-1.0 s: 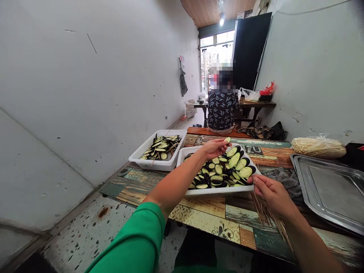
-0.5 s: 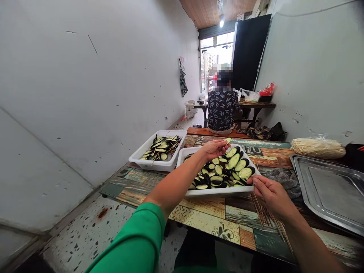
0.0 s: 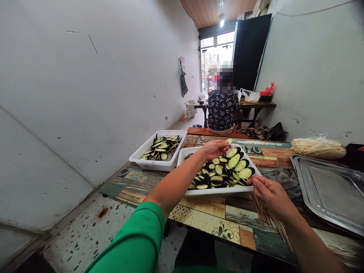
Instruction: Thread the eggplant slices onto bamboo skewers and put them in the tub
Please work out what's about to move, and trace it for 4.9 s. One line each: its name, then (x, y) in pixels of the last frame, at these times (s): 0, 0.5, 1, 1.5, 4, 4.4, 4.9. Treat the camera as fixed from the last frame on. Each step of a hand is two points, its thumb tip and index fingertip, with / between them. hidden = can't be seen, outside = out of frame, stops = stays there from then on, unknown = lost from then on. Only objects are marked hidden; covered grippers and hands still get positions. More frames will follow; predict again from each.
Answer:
bamboo skewer loaded with eggplant slices: (238, 163) (238, 164) (239, 160) (238, 161) hidden hidden (163, 143)
thin bamboo skewer: hidden hidden hidden hidden hidden (268, 170) (238, 160)
left hand: (228, 144)/(229, 144) (231, 147)/(231, 146) (234, 142)/(233, 144) (233, 142)/(235, 145) (215, 161)/(216, 154) (227, 176)/(230, 173) (225, 150)/(224, 143)
right hand: (251, 178)/(246, 184) (250, 179)/(244, 185) (250, 178)/(245, 183) (247, 179)/(242, 179) (255, 184)/(255, 187) (270, 174)/(269, 177) (245, 166)/(240, 161)

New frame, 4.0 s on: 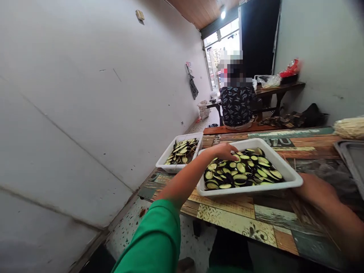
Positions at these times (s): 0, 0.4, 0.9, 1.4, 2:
thin bamboo skewer: hidden (304, 164) (262, 156) (257, 159) (257, 157)
left hand: (236, 159)/(237, 152) (252, 174)/(255, 170) (245, 147)/(244, 140) (239, 141)/(238, 139) (242, 140)/(239, 140)
right hand: (289, 181)/(290, 185) (307, 168)/(306, 172) (272, 162)/(265, 157) (268, 168)/(259, 164) (269, 167)/(261, 164)

